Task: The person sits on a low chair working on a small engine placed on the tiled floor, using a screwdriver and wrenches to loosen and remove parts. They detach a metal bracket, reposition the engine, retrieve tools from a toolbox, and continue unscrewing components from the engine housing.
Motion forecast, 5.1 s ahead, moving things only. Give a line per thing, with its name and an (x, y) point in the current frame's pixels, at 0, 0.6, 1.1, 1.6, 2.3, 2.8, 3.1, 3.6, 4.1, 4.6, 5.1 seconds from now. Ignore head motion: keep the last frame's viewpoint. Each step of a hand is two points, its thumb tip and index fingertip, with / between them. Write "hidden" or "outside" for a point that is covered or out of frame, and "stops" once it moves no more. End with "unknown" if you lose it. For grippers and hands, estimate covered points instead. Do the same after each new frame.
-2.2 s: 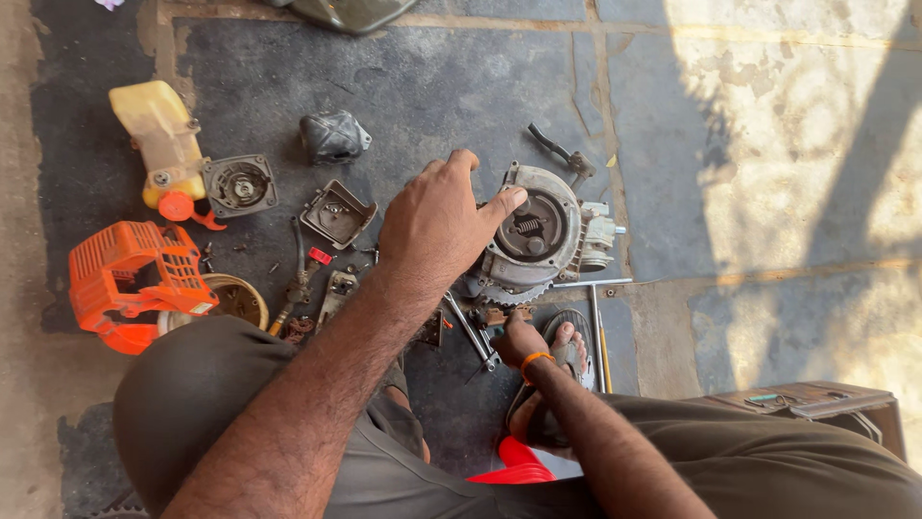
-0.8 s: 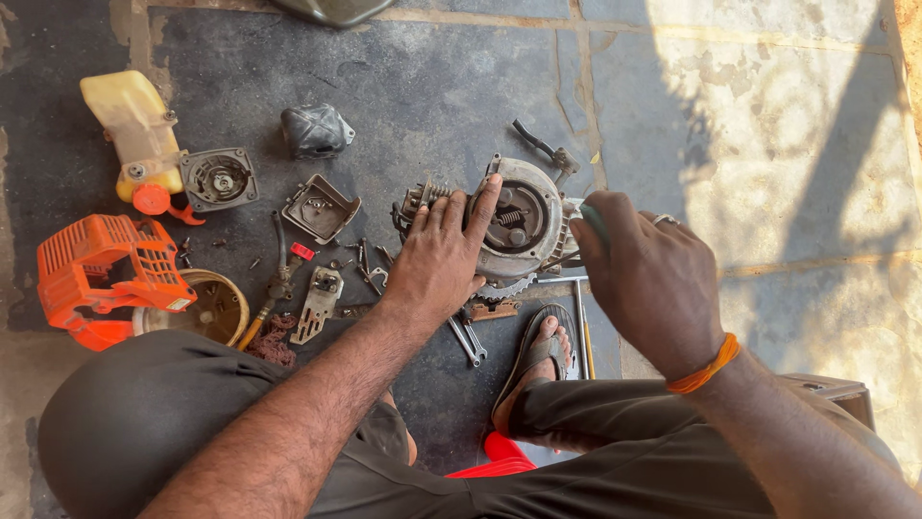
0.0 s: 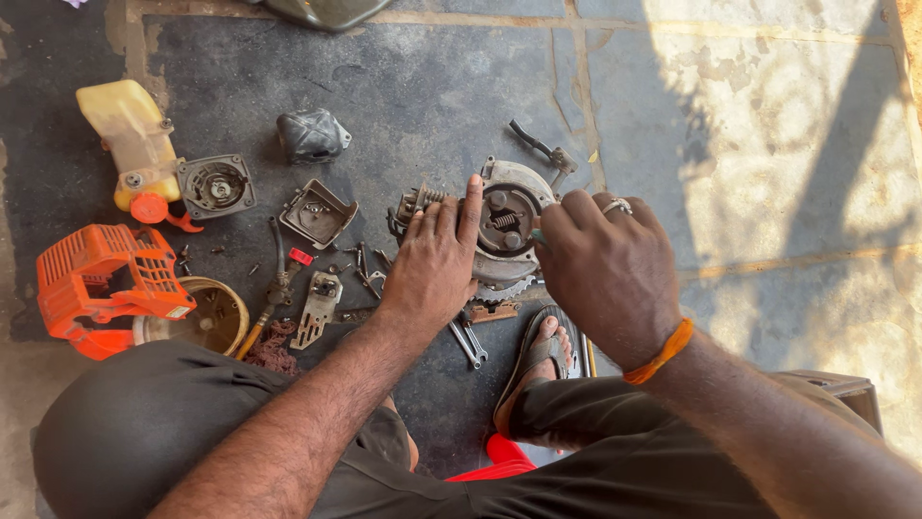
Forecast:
small metal engine with round clutch: (490, 228) (487, 225) (485, 224) (485, 221) (472, 205) (506, 233) (538, 258) (511, 238) (501, 231) stops
teal-handled screwdriver: (536, 235) hidden hidden hidden (610, 185) (638, 149) (653, 160) (647, 191) (617, 229) (577, 245) (567, 255)
left hand: (481, 285)/(470, 182) (487, 285)/(463, 172) (489, 284)/(457, 183) (498, 285)/(465, 172) (404, 178)/(425, 214) (453, 203)/(442, 206) (509, 225)/(483, 208) (511, 248)/(500, 179) (504, 276)/(496, 200) stops
right hand: (538, 238)/(562, 238) (541, 232)/(549, 220) (531, 207)/(566, 201) (514, 226)/(551, 216) (595, 154)/(610, 150) (652, 134)/(647, 135) (664, 137)/(660, 133) (655, 162)/(651, 162) (615, 221)/(620, 217) (564, 249)/(563, 247) (551, 262)/(550, 253)

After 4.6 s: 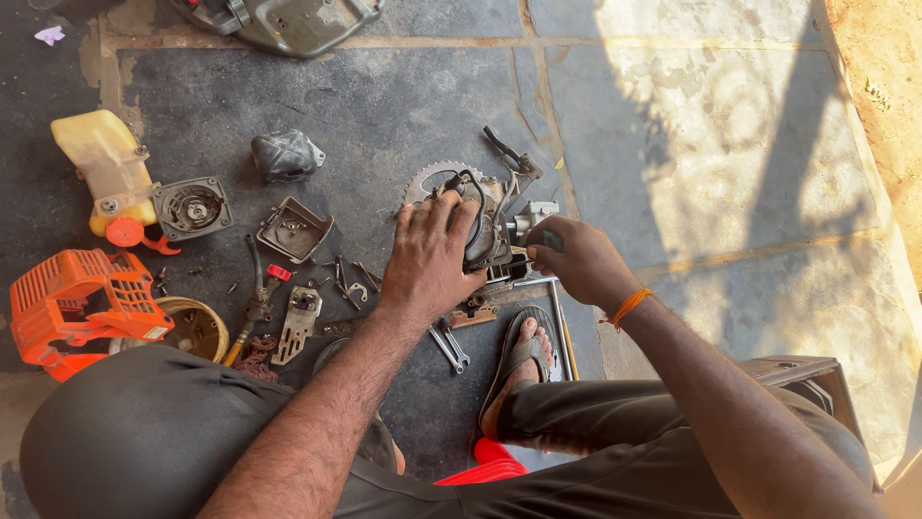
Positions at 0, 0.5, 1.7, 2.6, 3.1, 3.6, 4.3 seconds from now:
right hand: (532, 249)/(532, 247) (520, 261)/(519, 253) (495, 276)/(524, 249) (495, 268)/(524, 249) (492, 273)/(522, 253) (502, 266)/(523, 246) (504, 265)/(527, 248)

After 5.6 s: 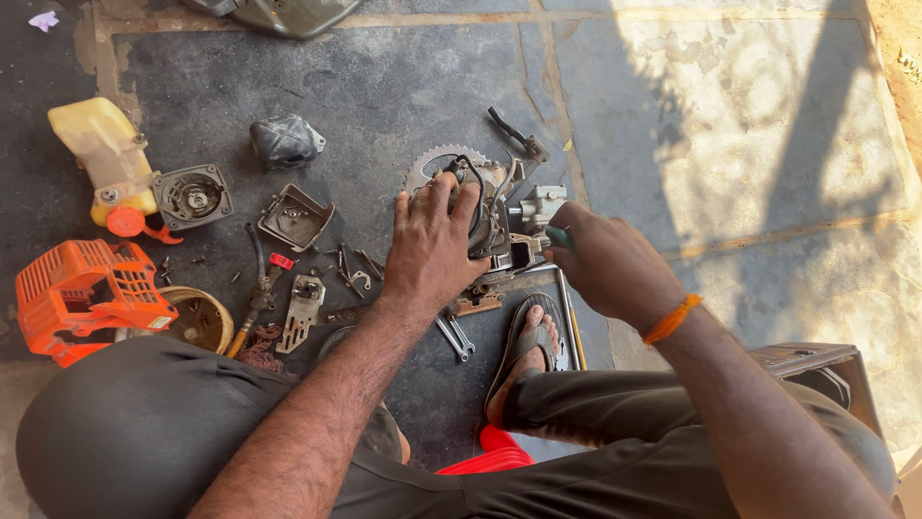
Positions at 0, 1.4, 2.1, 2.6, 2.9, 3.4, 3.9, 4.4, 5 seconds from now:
small metal engine with round clutch: (480, 221) (474, 221) (474, 220) (472, 224) (478, 222) (478, 223) (479, 218) (475, 183) (476, 193)
teal-handled screwdriver: (556, 236) (519, 285) (529, 279) (522, 294) (518, 298) (525, 286) (525, 286) (508, 171) (442, 143)
left hand: (489, 267)/(471, 187) (477, 272)/(472, 186) (477, 270)/(471, 189) (482, 271)/(469, 191) (484, 273)/(473, 186) (494, 267)/(471, 187) (492, 247)/(471, 181) (457, 163)/(395, 127) (428, 185)/(405, 202)
right hand: (549, 253)/(561, 237) (499, 264)/(511, 248) (515, 255)/(526, 246) (516, 267)/(522, 268) (514, 275)/(514, 273) (521, 244)/(524, 262) (543, 216)/(531, 237) (561, 158)/(540, 177) (513, 137)/(521, 153)

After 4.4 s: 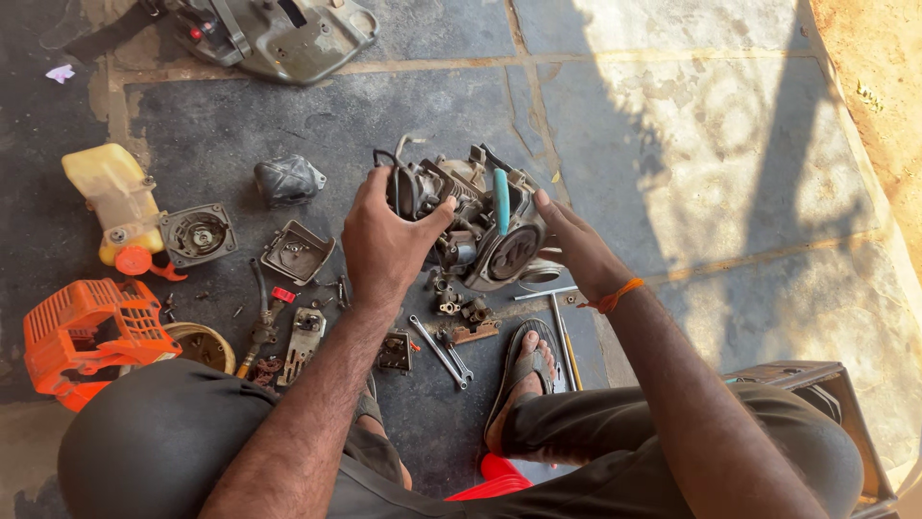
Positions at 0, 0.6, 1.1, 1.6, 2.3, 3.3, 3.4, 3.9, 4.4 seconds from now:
small metal engine with round clutch: (470, 219) (471, 227) (462, 230) (463, 228) (483, 224) (472, 241) (470, 239) (465, 237) (462, 233)
teal-handled screwdriver: (500, 209) (438, 184) (415, 192) (406, 197) (418, 198) (405, 220) (403, 221) (403, 215) (396, 217)
left hand: (453, 201)/(394, 170) (425, 221)/(403, 236) (419, 215)/(361, 214) (485, 290)/(421, 193) (497, 282)/(439, 201) (491, 304)/(430, 229) (486, 306)/(430, 234) (485, 300)/(423, 245) (492, 287)/(425, 231)
right hand: (548, 194)/(530, 210) (504, 176)/(512, 189) (481, 172)/(508, 180) (484, 172)/(520, 178) (535, 228)/(481, 238) (550, 206)/(512, 213) (537, 208)/(510, 209) (516, 206)/(492, 208) (510, 197)/(492, 197)

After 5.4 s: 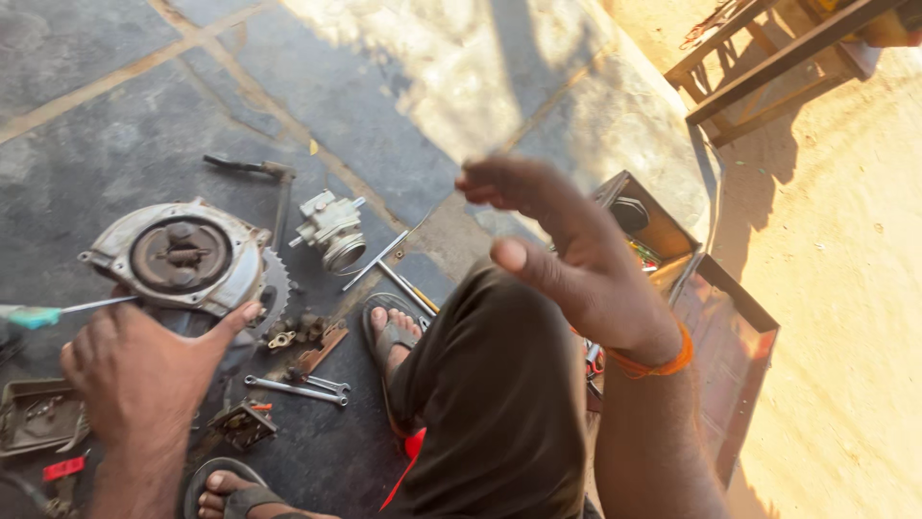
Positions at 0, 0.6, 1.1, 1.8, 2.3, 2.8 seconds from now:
small metal engine with round clutch: (176, 274) (157, 294) (143, 296) (156, 287) (200, 266) (205, 258)
bunch of metal T-handle wrenches: hidden (601, 298) (601, 298) (622, 274) (604, 270) (573, 199)
left hand: (246, 314)/(122, 307) (201, 328)/(146, 348) (197, 345)/(105, 352) (206, 358)/(89, 333) (253, 325)/(133, 283) (255, 316)/(142, 279)
right hand: (505, 255)/(482, 172) (531, 308)/(530, 308) (557, 318)/(577, 324) (641, 270)/(623, 280) (603, 242)/(594, 249) (613, 136)/(608, 155)

